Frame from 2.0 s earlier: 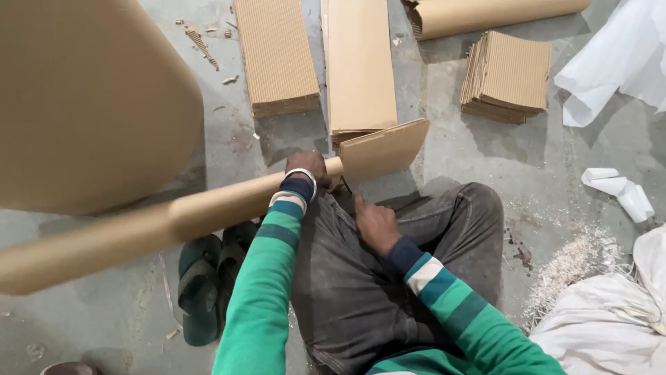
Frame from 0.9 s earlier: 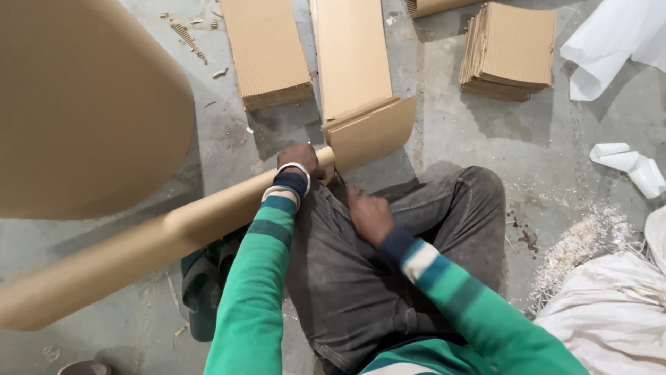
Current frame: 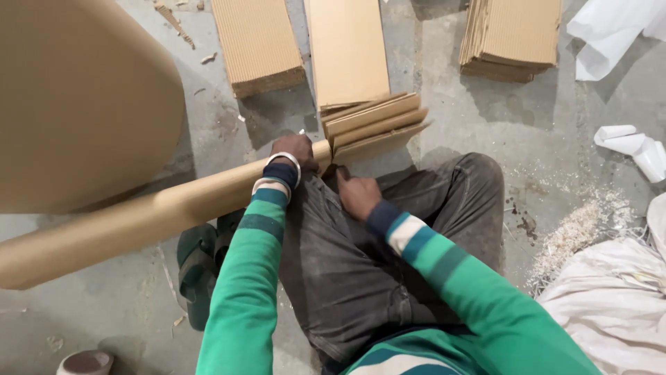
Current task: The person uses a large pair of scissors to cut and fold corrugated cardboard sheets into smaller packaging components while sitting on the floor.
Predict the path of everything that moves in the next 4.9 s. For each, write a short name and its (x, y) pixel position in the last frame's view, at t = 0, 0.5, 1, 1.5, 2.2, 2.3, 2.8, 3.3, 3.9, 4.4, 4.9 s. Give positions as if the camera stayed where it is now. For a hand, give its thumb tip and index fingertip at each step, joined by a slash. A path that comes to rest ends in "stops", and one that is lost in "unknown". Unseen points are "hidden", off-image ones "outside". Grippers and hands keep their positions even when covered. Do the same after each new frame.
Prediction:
bundle of long ribbed cardboard strips: (163, 211) (162, 210) (170, 233) (165, 219) (158, 216) (160, 219) (169, 225) (159, 224) (158, 223) (158, 224) (180, 242)
bundle of short cardboard pieces: (375, 127) (383, 144) (368, 117) (374, 123) (372, 125) (372, 124) (377, 139) (378, 145) (380, 154) (375, 152) (368, 162)
knife with a pale handle: (337, 169) (340, 182) (337, 168) hidden hidden hidden (337, 179) (338, 183) (339, 187) (337, 190) (335, 192)
left hand: (316, 170)/(307, 158) (317, 173)/(304, 160) (316, 162)/(304, 150) (311, 166)/(301, 155) (308, 167)/(300, 156) (308, 166)/(299, 155) (311, 168)/(300, 156) (308, 169)/(299, 157) (311, 170)/(301, 158) (309, 172)/(299, 158) (303, 153)/(292, 146)
right hand: (344, 187)/(341, 171) (350, 198)/(345, 182) (349, 187)/(348, 182) (333, 174)/(332, 166) (327, 175)/(328, 167) (326, 175)/(327, 166) (344, 192)/(345, 185) (327, 179)/(327, 169) (342, 193)/(339, 179) (330, 184)/(328, 175) (340, 195)/(343, 194)

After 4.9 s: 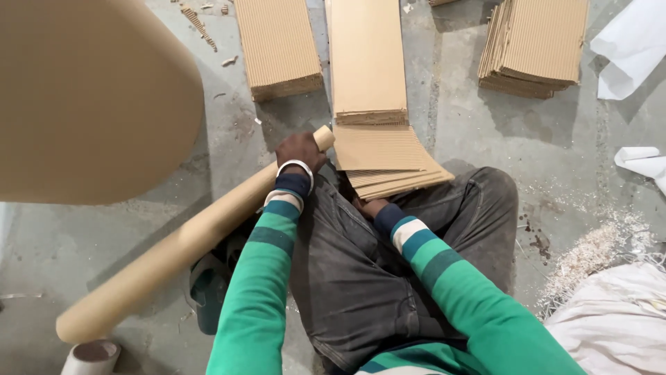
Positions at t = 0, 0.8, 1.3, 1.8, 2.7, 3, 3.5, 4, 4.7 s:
bundle of long ribbed cardboard strips: (196, 235) (160, 266) (125, 317) (129, 344) (1, 315) outside (182, 23) (231, 8) (230, 10)
knife with a pale handle: (349, 194) hidden hidden hidden hidden (358, 238) stops
left hand: (322, 154)/(311, 146) (307, 202)/(289, 175) (246, 276)/(202, 203) (200, 363)/(168, 336) (142, 330)/(135, 308) (134, 253)/(104, 246) (222, 152)/(207, 137) (257, 153)/(243, 132) (258, 149)/(254, 139)
right hand: (353, 197)/(356, 196) (350, 223)/(351, 178) (297, 239)/(288, 215) (292, 232)/(249, 239) (308, 234)/(272, 237) (257, 183)/(228, 125) (293, 126)/(292, 110) (301, 134)/(299, 114) (301, 137)/(303, 113)

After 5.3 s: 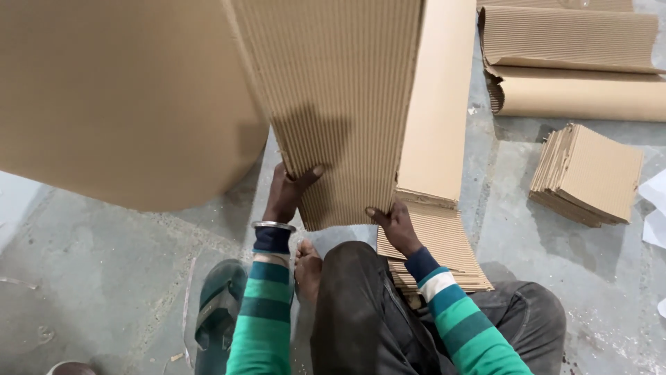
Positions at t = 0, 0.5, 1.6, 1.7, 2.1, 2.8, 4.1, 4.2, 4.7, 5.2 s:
bundle of long ribbed cardboard strips: (335, 89) (385, 67) (363, 76) (362, 76) (364, 79) (364, 83) (361, 89) stops
bundle of short cardboard pieces: (437, 248) (437, 248) (437, 248) (437, 248) (437, 248) (437, 248) (437, 248) (437, 248) (423, 258) (463, 240)
left hand: (320, 170)/(316, 160) (377, 255)/(368, 249) (380, 252)/(365, 241) (380, 252)/(365, 242) (381, 251)/(366, 242) (382, 250)/(366, 240) (377, 253)/(362, 241) (378, 255)/(363, 243) (372, 260)/(358, 250) (372, 257)/(358, 246)
right hand: (369, 210)/(370, 201) (399, 132)/(398, 126) (386, 127)/(384, 123) (387, 127)/(385, 122) (384, 124)/(382, 124) (384, 126)/(390, 119) (417, 160)/(428, 145) (444, 189)/(456, 176) (450, 254)/(456, 257) (485, 234)/(502, 216)

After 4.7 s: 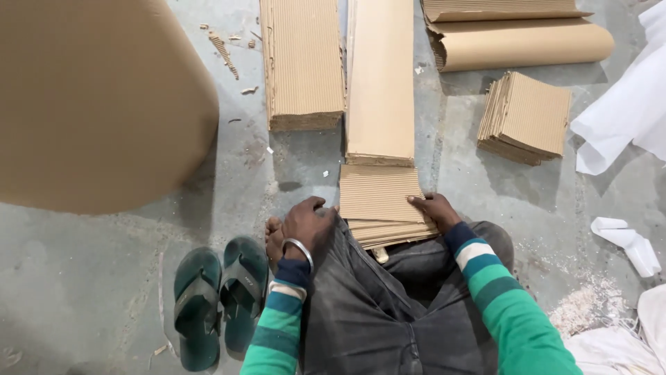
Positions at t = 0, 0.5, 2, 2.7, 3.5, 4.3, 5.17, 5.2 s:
bundle of short cardboard pieces: (385, 203) (411, 167) (426, 184) (419, 182) (420, 186) (426, 188) (409, 187) (409, 188)
left hand: (335, 207)/(322, 201) (334, 203)/(321, 196) (393, 182)/(391, 169) (398, 188)/(384, 159) (396, 189)/(388, 166) (399, 193)/(392, 179) (401, 196)/(397, 176) (401, 196)/(396, 175)
right hand: (410, 197)/(416, 200) (433, 164)/(447, 145) (451, 198)/(460, 168) (432, 196)/(441, 179) (429, 196)/(437, 184) (439, 202)/(439, 190) (427, 203)/(424, 178) (427, 203)/(424, 178)

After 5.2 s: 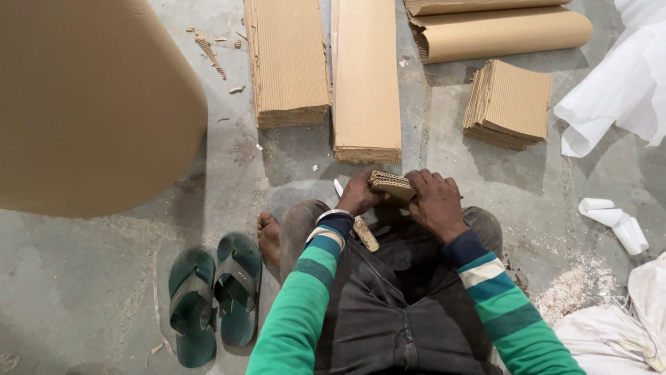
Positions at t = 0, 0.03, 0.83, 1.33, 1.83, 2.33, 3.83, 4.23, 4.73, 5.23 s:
bundle of short cardboard pieces: (393, 187) (393, 188) (420, 183) (514, 139) (553, 79) (531, 103) stops
bundle of long smooth cardboard strips: (365, 65) (365, 65) (365, 65) (365, 65) (365, 65) (365, 65) (406, 159) (403, 135) (418, 73) (474, 54)
left hand: (388, 196)/(383, 177) (388, 196)/(382, 176) (390, 195)/(378, 158) (387, 189)/(374, 175) (382, 193)/(372, 180) (385, 195)/(375, 182) (368, 158)/(381, 161) (381, 164)/(377, 139) (375, 151)/(369, 122) (386, 167)/(379, 144)
right hand: (412, 202)/(408, 178) (412, 202)/(408, 178) (441, 183)/(437, 167) (525, 170)/(520, 165) (551, 111)/(545, 111) (429, 150)/(434, 146) (459, 278)/(445, 255) (448, 291)/(452, 253) (431, 165)/(449, 130) (424, 175)/(435, 153)

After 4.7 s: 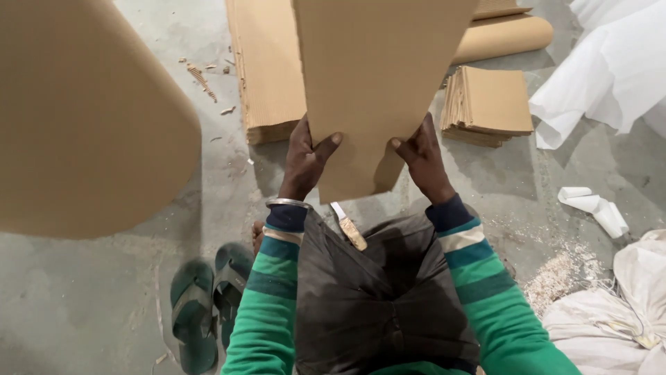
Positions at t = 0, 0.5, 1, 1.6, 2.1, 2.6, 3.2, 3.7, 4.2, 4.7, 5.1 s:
bundle of long smooth cardboard strips: (375, 68) (424, 47) (431, 27) (168, 60) (102, 84) (88, 93) (97, 95) (91, 96) (52, 86) outside outside
single ribbed cardboard strip: hidden hidden hidden hidden hidden (260, 27) (260, 27) (261, 32) (280, 48) (297, 57) (313, 7)
left hand: (340, 135)/(333, 112) (356, 153)/(349, 133) (346, 147)/(342, 131) (212, 161)/(203, 152) (186, 174)/(177, 169) (187, 178)/(177, 176) (190, 178)/(181, 176) (186, 179)/(177, 174) (187, 179)/(175, 178) stops
right hand: (392, 144)/(402, 112) (394, 159)/(402, 138) (382, 153)/(389, 135) (265, 147)/(266, 128) (253, 137)/(249, 109) (294, 107)/(307, 91) (281, 110)/(284, 85) (291, 94)/(291, 93) (348, 155)/(345, 148) (330, 126)/(328, 116) (329, 120)/(331, 102)

